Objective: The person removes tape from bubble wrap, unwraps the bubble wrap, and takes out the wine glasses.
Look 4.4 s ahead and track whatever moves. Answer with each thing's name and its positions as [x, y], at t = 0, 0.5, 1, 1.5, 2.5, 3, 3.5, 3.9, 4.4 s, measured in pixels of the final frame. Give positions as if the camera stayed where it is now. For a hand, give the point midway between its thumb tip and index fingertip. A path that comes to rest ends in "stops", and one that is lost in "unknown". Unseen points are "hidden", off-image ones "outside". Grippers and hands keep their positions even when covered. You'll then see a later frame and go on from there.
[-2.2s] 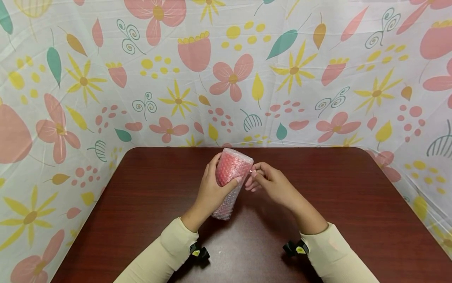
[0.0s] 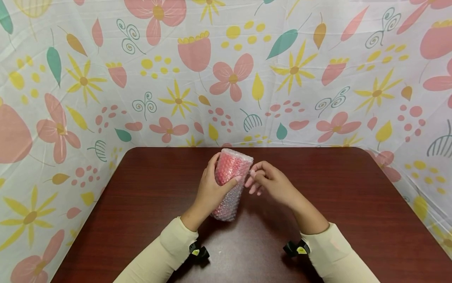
right hand: [258, 174] [258, 176] [257, 177] [256, 175] [253, 176] [254, 176] [253, 178] stops

